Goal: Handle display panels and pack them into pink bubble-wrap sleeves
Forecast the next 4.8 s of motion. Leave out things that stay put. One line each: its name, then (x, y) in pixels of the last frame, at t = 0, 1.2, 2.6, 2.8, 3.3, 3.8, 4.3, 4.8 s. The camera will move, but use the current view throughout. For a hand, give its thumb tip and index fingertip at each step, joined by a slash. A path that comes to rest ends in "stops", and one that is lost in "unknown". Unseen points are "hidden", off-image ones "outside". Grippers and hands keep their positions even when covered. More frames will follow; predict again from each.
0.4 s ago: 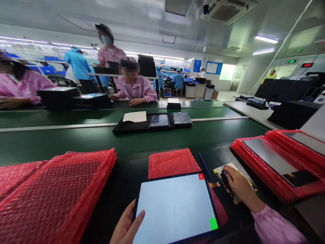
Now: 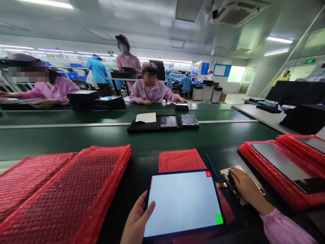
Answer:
display panel: (183, 203) (189, 190) stops
pink bubble-wrap sleeve: (182, 163) (182, 163) (182, 163) (182, 163) (182, 163) (182, 163) (164, 197) (164, 197)
orange flex cable: (221, 184) (221, 184) (197, 178) (196, 176) (196, 177) (194, 184) (206, 196) (215, 191)
blue pry tool: (212, 167) (212, 167) (215, 197) (214, 205) (209, 207) (215, 166) (212, 165) (212, 165)
right hand: (233, 175)/(228, 171) (201, 236)/(190, 209) (196, 194)/(196, 207) (188, 200)/(197, 212) (187, 202)/(197, 216) (208, 156)/(209, 154) (222, 184)/(218, 193) (208, 186)/(209, 173)

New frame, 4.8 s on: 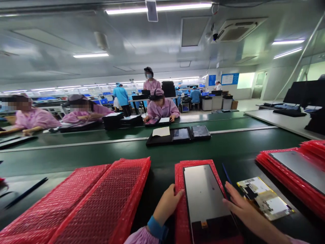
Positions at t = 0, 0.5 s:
display panel: (207, 200) (200, 196)
orange flex cable: (232, 202) (241, 198)
left hand: (182, 189)/(181, 187) (182, 179)/(180, 175)
right hand: (224, 196)/(225, 183) (206, 187)/(205, 173)

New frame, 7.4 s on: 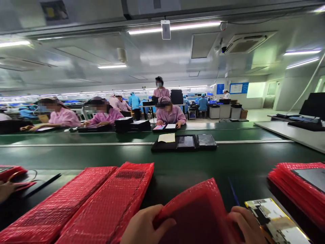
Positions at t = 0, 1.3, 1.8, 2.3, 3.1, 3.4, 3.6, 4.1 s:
display panel: (196, 220) (225, 218) (210, 218) (214, 228) (212, 221) stops
pink bubble-wrap sleeve: (198, 211) (193, 219) (186, 218) (188, 223) (186, 204) stops
orange flex cable: hidden hidden (270, 237) (270, 237) (216, 218) (216, 221) (214, 227) (226, 223)
left hand: (171, 220)/(161, 230) (197, 224)/(198, 219) (192, 212)/(201, 222) (198, 231)/(198, 214) (200, 221)/(198, 218) (201, 236)/(201, 235) (209, 234)/(205, 237) (224, 220)/(221, 223)

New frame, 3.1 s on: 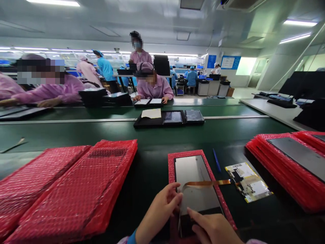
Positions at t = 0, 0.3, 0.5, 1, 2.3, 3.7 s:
orange flex cable: (199, 184) (198, 186) (197, 191) (207, 187) (207, 188) (211, 191)
left hand: (184, 191)/(182, 186) (185, 201)/(184, 200) (192, 200)/(189, 202) (208, 189)/(204, 189) (187, 238)/(198, 227) (190, 231)/(195, 226)
right hand: (196, 228)/(184, 211) (196, 235)/(184, 223) (193, 229)/(186, 229) (194, 223)/(191, 223) (194, 208)/(194, 211) (195, 209)/(192, 210)

